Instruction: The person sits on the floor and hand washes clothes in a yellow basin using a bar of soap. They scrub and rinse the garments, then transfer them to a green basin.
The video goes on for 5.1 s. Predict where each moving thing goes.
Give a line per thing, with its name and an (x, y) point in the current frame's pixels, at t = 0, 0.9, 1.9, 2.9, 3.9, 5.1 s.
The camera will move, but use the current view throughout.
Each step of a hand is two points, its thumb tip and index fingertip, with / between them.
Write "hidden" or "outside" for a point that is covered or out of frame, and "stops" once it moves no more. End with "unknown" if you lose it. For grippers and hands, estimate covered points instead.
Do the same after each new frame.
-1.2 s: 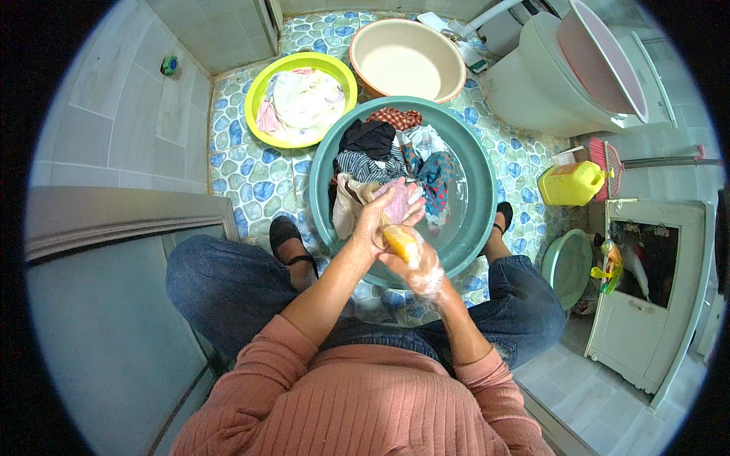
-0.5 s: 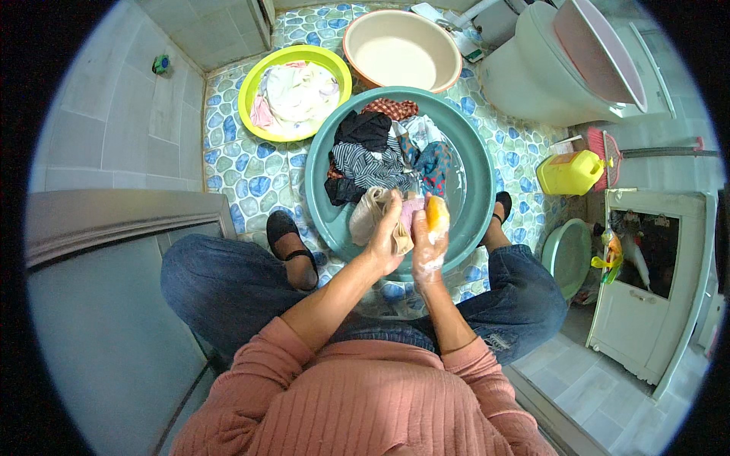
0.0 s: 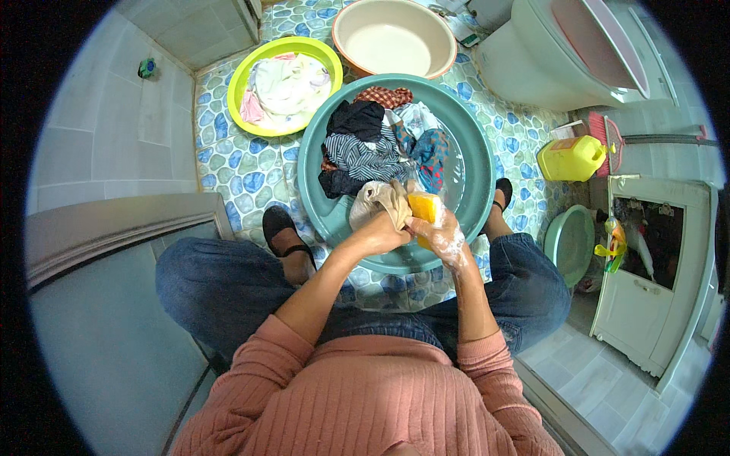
yellow bar of soap: (423, 214) (465, 213) (451, 223) (452, 249) hidden (445, 198)
beige and pink garment: (381, 204) (420, 206) (408, 191) (413, 204) (399, 172) (404, 183)
left hand: (409, 238)/(414, 213) (413, 199)/(426, 195) (413, 188)/(425, 186) (371, 158)/(400, 149) (381, 172)/(418, 171) (362, 154)/(408, 149)
right hand: (411, 219)/(412, 203) (454, 205)/(457, 191) (447, 208)/(441, 198) (439, 246)/(443, 222) (389, 195)/(408, 161) (445, 184)/(448, 165)

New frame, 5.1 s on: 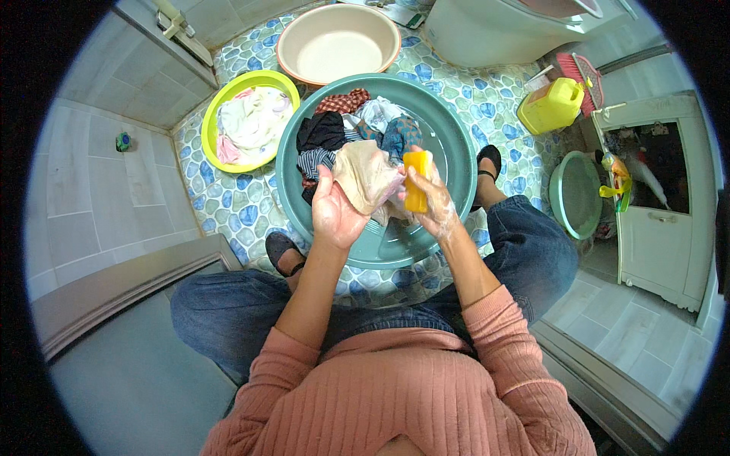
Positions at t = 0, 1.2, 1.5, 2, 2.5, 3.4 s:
yellow bar of soap: (416, 181) (440, 190) (383, 179) (390, 169) (390, 199) (424, 195)
beige and pink garment: (371, 179) (379, 183) (364, 171) (367, 179) (375, 180) (397, 195)
left hand: (322, 165)/(364, 146) (355, 167)/(370, 149) (358, 178)/(388, 164) (344, 176)/(381, 161) (360, 179)/(389, 165) (365, 177)/(396, 185)
right hand: (411, 168)/(412, 148) (416, 192)/(434, 170) (372, 184)/(388, 149) (375, 179)/(392, 147) (382, 212)/(406, 183) (413, 202)/(399, 166)

